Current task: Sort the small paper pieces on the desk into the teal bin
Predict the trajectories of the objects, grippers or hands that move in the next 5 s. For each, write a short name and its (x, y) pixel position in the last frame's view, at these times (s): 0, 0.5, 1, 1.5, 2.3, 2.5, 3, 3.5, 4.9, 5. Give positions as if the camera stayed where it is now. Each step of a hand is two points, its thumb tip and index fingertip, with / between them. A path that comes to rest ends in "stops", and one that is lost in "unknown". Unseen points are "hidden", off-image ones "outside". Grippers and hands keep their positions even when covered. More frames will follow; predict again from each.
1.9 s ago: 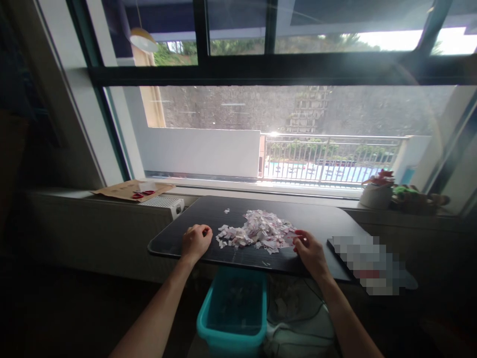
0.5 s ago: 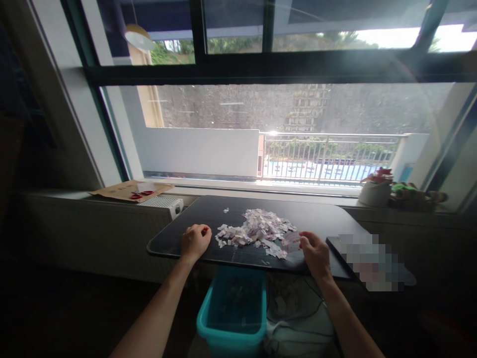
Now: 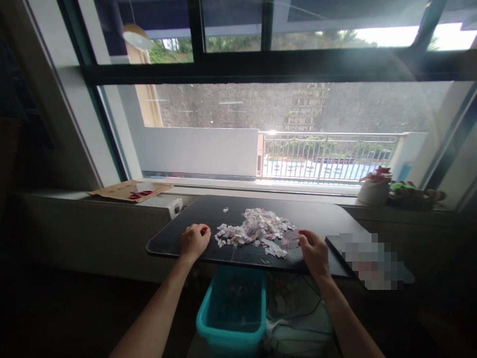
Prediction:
clear plastic protractor with pink markings: (291, 240) (295, 240) (297, 240) (299, 244) (299, 250) (303, 250) (299, 247) (298, 247) (289, 248) (285, 249)
right hand: (302, 235)/(299, 232) (305, 236)/(301, 232) (306, 237)/(303, 234) (310, 241)/(306, 238) (310, 242)/(307, 240) (313, 243)/(309, 240) (310, 247)/(306, 242) (307, 246)/(303, 242) (296, 245)/(294, 243) (294, 245)/(292, 243)

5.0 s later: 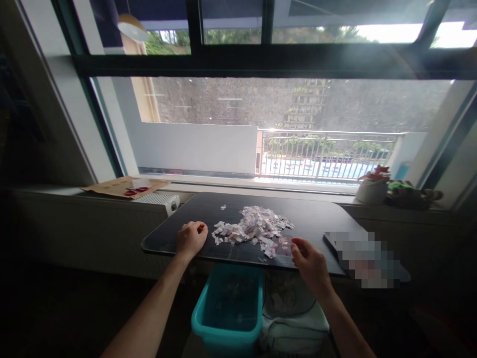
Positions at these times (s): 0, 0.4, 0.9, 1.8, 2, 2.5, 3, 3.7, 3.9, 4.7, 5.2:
clear plastic protractor with pink markings: (283, 248) (277, 247) (270, 247) (287, 249) (283, 248) (291, 252) (298, 254) (287, 249) (296, 250) (301, 258) (282, 245)
right hand: (292, 244)/(290, 241) (286, 243)/(284, 241) (278, 245)/(276, 243) (296, 248)/(295, 243) (294, 249)/(291, 244) (301, 250)/(298, 246) (308, 250)/(305, 246) (299, 247)/(296, 242) (306, 249)/(303, 244) (312, 258)/(310, 252) (292, 242)/(290, 238)

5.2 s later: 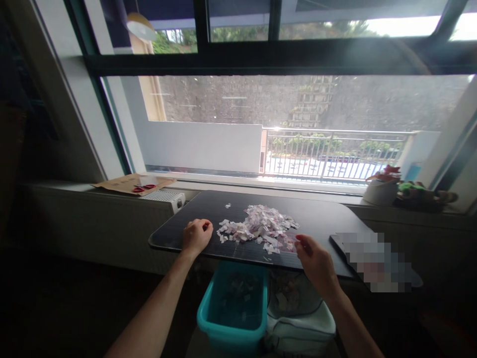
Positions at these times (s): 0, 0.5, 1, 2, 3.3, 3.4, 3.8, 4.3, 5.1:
clear plastic protractor with pink markings: (287, 245) (294, 246) (291, 247) (295, 246) (277, 248) (275, 245) (292, 250) (298, 255) (275, 241)
right hand: (297, 242)/(294, 238) (304, 247)/(301, 241) (303, 246)/(299, 241) (302, 245)/(300, 241) (288, 251)/(285, 246) (286, 249)/(282, 245) (304, 254)/(300, 249) (309, 257)/(305, 252) (288, 244)/(284, 239)

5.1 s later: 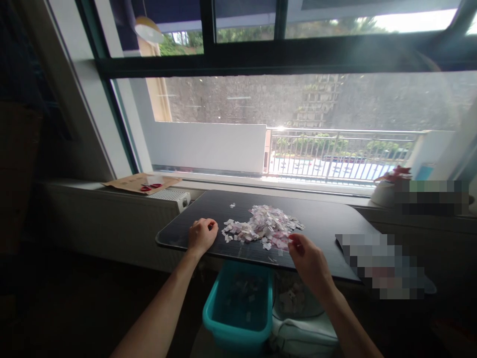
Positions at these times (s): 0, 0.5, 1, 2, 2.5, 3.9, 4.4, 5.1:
clear plastic protractor with pink markings: (280, 242) (296, 251) (282, 259) (282, 247) (301, 259) (300, 259) (278, 245) (290, 242)
right hand: (294, 244)/(289, 239) (305, 256)/(302, 250) (295, 264)/(292, 259) (292, 251)/(289, 246) (314, 261)/(310, 255) (312, 261)/(307, 256) (289, 251)/(285, 247) (298, 248)/(295, 242)

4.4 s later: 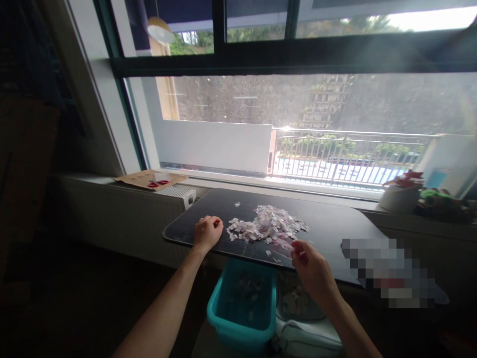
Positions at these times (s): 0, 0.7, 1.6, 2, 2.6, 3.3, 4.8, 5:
clear plastic protractor with pink markings: (282, 246) (295, 244) (294, 251) (290, 252) (276, 243) (291, 249) (281, 259) (305, 253)
right hand: (294, 252)/(290, 248) (303, 250)/(300, 244) (306, 253)/(302, 248) (303, 256)/(299, 251) (289, 248)/(284, 244) (303, 254)/(297, 249) (296, 266)/(290, 260) (317, 262)/(312, 255)

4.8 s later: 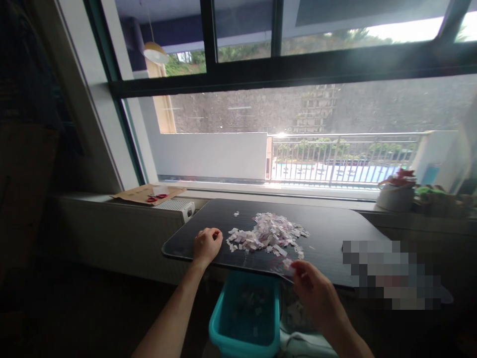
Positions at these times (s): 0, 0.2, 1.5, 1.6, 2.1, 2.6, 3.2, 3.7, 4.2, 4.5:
clear plastic protractor with pink markings: (282, 267) (306, 260) (307, 267) (300, 258) (300, 261) (311, 243) (310, 246) (304, 245) (302, 246) (303, 253)
right hand: (298, 274)/(292, 268) (318, 268)/(314, 261) (320, 269)/(314, 262) (315, 264)/(308, 257) (315, 267)/(309, 261) (321, 247)/(318, 243) (321, 247)/(315, 244) (315, 247)/(311, 244) (313, 247)/(308, 244) (314, 252)/(308, 249)

